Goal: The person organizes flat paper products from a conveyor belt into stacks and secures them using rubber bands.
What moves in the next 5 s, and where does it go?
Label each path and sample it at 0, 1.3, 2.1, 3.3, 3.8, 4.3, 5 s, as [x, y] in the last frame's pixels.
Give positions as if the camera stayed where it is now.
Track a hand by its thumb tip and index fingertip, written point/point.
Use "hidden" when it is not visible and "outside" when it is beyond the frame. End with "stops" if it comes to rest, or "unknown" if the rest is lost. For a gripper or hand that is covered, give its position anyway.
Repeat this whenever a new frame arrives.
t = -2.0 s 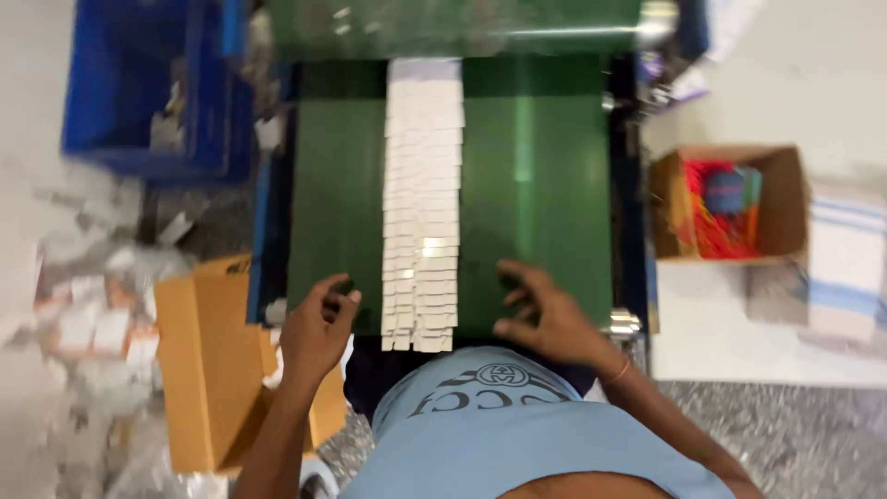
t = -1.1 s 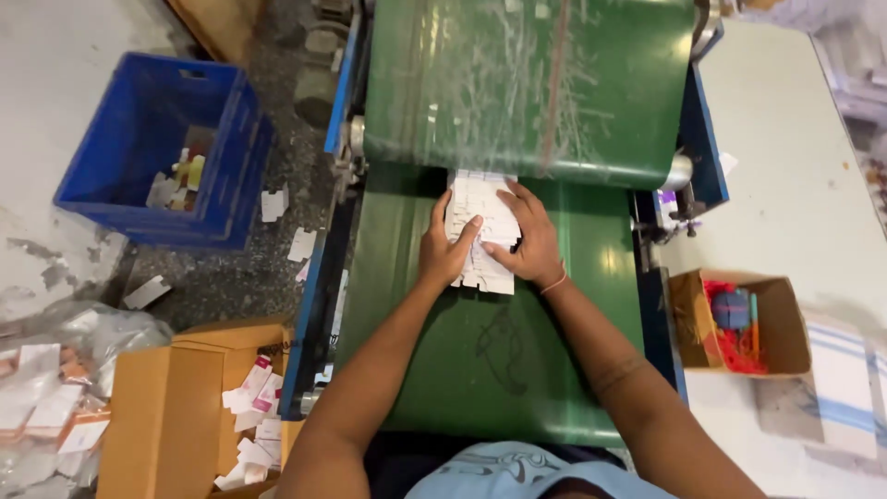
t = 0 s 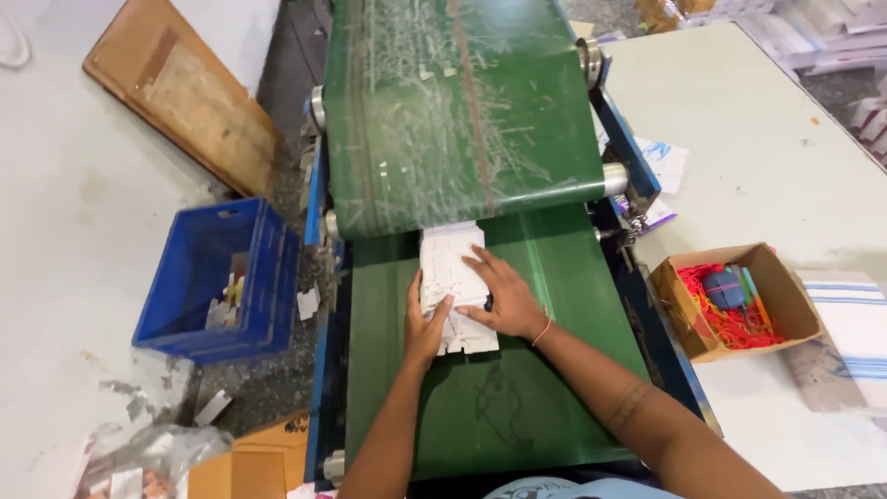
stack of white and blue flat cartons: [456, 291] [462, 303] [463, 310] [466, 334] [469, 344] [468, 337] [472, 350]
left hand: [449, 299]/[424, 271] [441, 313]/[426, 290] [444, 330]/[426, 304] [456, 369]/[426, 339] [461, 386]/[428, 352] [458, 390]/[427, 352] [452, 403]/[437, 357]
right hand: [460, 311]/[467, 257] [470, 335]/[475, 277] [471, 353]/[477, 291] [475, 390]/[481, 325] [478, 405]/[484, 337] [491, 402]/[490, 337] [498, 366]/[503, 320]

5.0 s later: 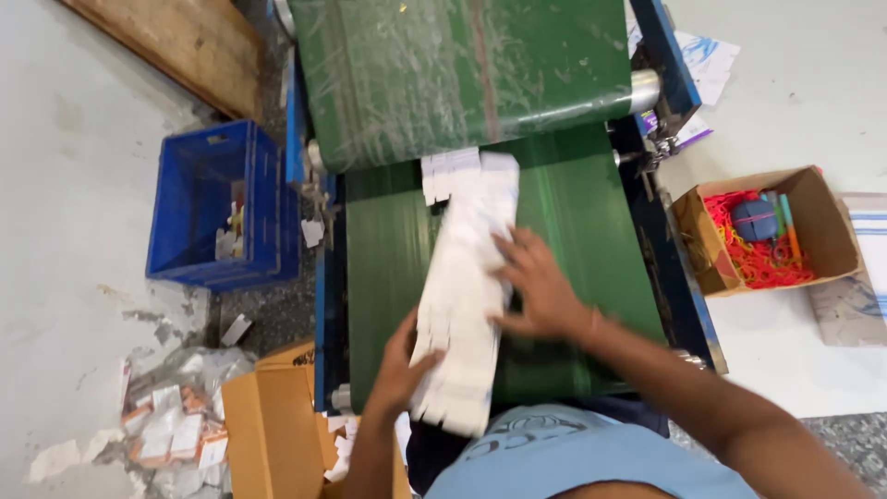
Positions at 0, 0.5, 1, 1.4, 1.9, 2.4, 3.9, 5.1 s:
stack of white and blue flat cartons: [464, 298] [543, 201] [556, 210] [549, 202] [554, 207] [558, 200] [558, 216] [557, 192]
small bunch of white flat cartons: [446, 176] [446, 176] [446, 176] [446, 176] [446, 176] [446, 176] [456, 245] hidden
left hand: [443, 354]/[427, 307] [530, 330]/[522, 228] [544, 286]/[521, 200] [550, 286]/[528, 197] [558, 292]/[531, 189] [557, 283]/[524, 209] [431, 302]/[410, 284] [550, 268]/[533, 178]
right hand: [488, 318]/[493, 270] [566, 278]/[578, 183] [566, 290]/[573, 210] [565, 282]/[568, 198] [553, 275]/[552, 186] [552, 242]/[584, 155] [554, 265]/[585, 184] [561, 269]/[564, 194]

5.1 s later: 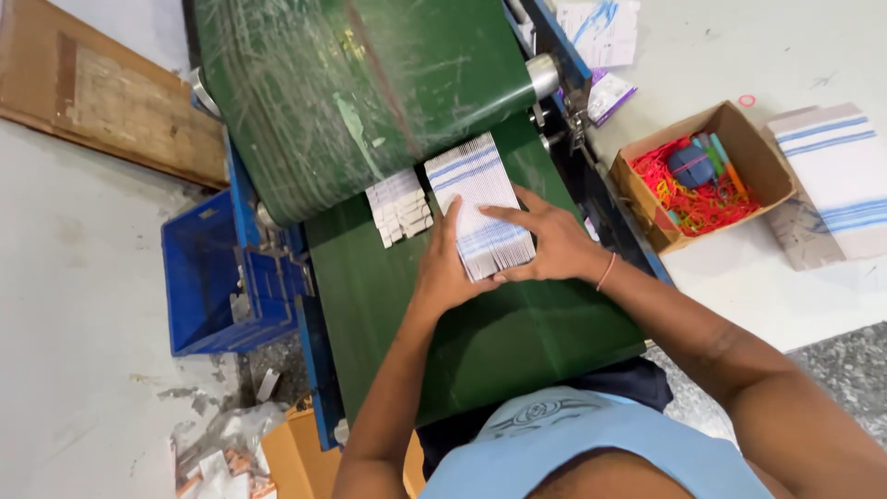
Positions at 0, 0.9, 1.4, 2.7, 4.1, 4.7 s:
stack of white and blue flat cartons: [480, 208] [494, 213] [500, 225] [500, 188] [764, 307] [751, 302]
small bunch of white flat cartons: [399, 208] [399, 208] [349, 276] hidden hidden hidden
left hand: [501, 277]/[452, 201] [382, 234]/[389, 239] [345, 310]/[337, 304] [508, 267]/[461, 195] [629, 196]/[628, 202] [649, 199]/[644, 207]
right hand: [499, 281]/[482, 210] [485, 244]/[517, 156] [497, 256]/[533, 167] [483, 227]/[523, 133] [779, 343]/[739, 299] [766, 336]/[731, 292]

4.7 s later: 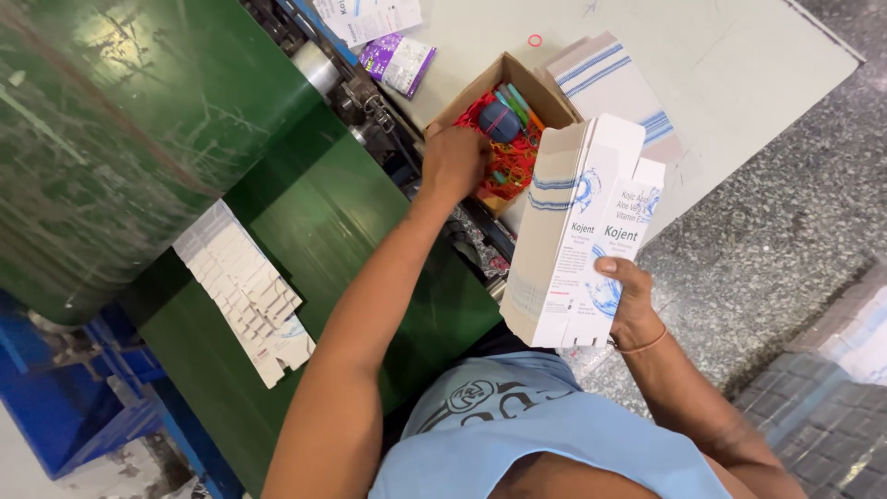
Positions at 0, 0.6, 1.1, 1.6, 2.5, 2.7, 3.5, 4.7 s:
stack of white and blue flat cartons: [585, 233] [487, 261] [450, 316] [392, 278] [663, 83] [690, 64] hidden outside
stack of white and blue flat cartons: [244, 291] [244, 291] [244, 291] [244, 291] [244, 291] [244, 291] [244, 291] [259, 320]
yellow rubber band: hidden hidden [346, 265] [388, 258] hidden hidden hidden hidden
left hand: [483, 152]/[483, 161] [453, 271]/[452, 257] [234, 243]/[262, 218] [416, 301]/[391, 269] [441, 309]/[442, 301] [466, 320]/[466, 309] [344, 340]/[339, 334] [243, 311]/[222, 300]
right hand: [600, 264]/[570, 226] [527, 277]/[487, 253] [519, 305]/[464, 250] [467, 242]/[444, 210] unknown

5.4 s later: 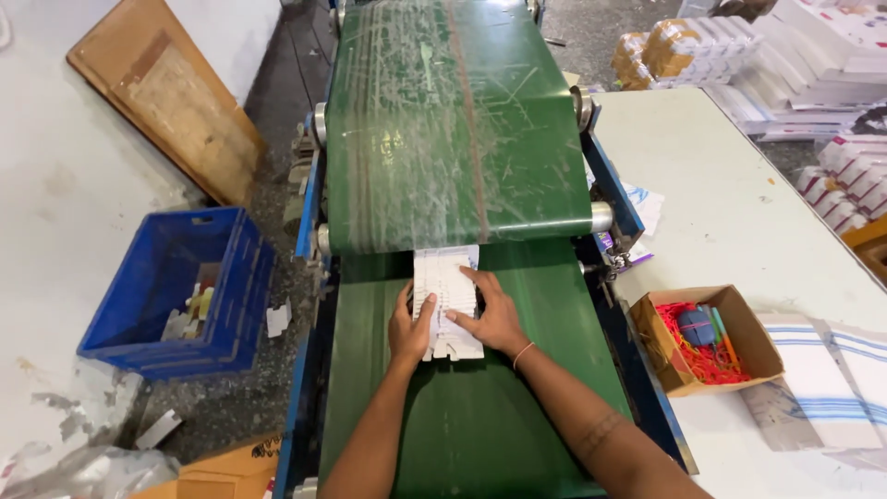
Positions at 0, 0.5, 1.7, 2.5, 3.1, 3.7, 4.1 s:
stack of white and blue flat cartons: [448, 302] [448, 302] [449, 309] [449, 316] [450, 327] [450, 334] [453, 338]
left hand: [432, 296]/[415, 281] [433, 291]/[417, 274] [434, 305]/[416, 286] [436, 323]/[417, 300] [437, 341]/[417, 316] [438, 358]/[413, 332] [441, 366]/[414, 339]
right hand: [448, 315]/[463, 267] [444, 312]/[460, 269] [446, 327]/[462, 282] [448, 344]/[464, 296] [450, 363]/[466, 312] [450, 379]/[467, 325] [453, 386]/[469, 331]

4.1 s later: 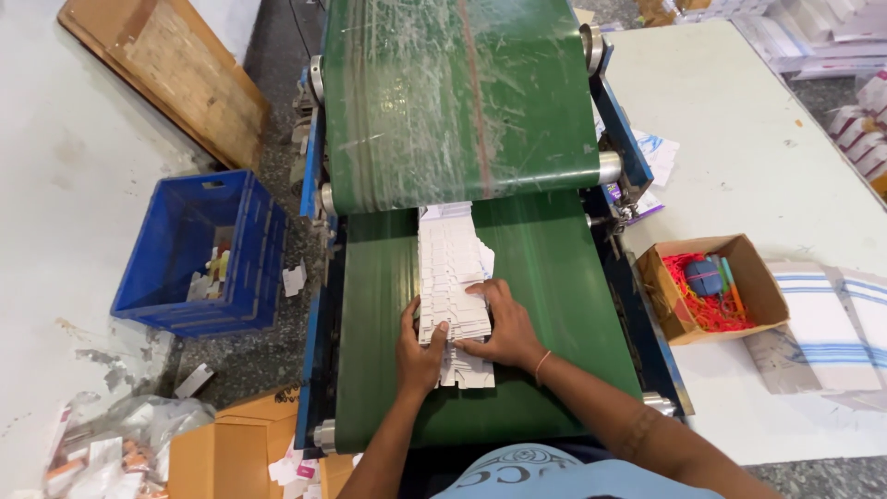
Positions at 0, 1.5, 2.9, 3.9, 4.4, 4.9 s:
stack of white and blue flat cartons: [456, 297] [458, 306] [452, 323] [548, 244] [545, 247] [539, 243]
left hand: [445, 324]/[419, 299] [448, 347]/[427, 320] [440, 355]/[420, 303] [539, 321]/[520, 241] [540, 313]/[530, 236] [558, 317]/[516, 238]
right hand: [457, 343]/[472, 290] [467, 371]/[484, 299] [454, 321]/[464, 269] [558, 309]/[560, 244] [555, 314]/[551, 249] [522, 270]/[562, 198]

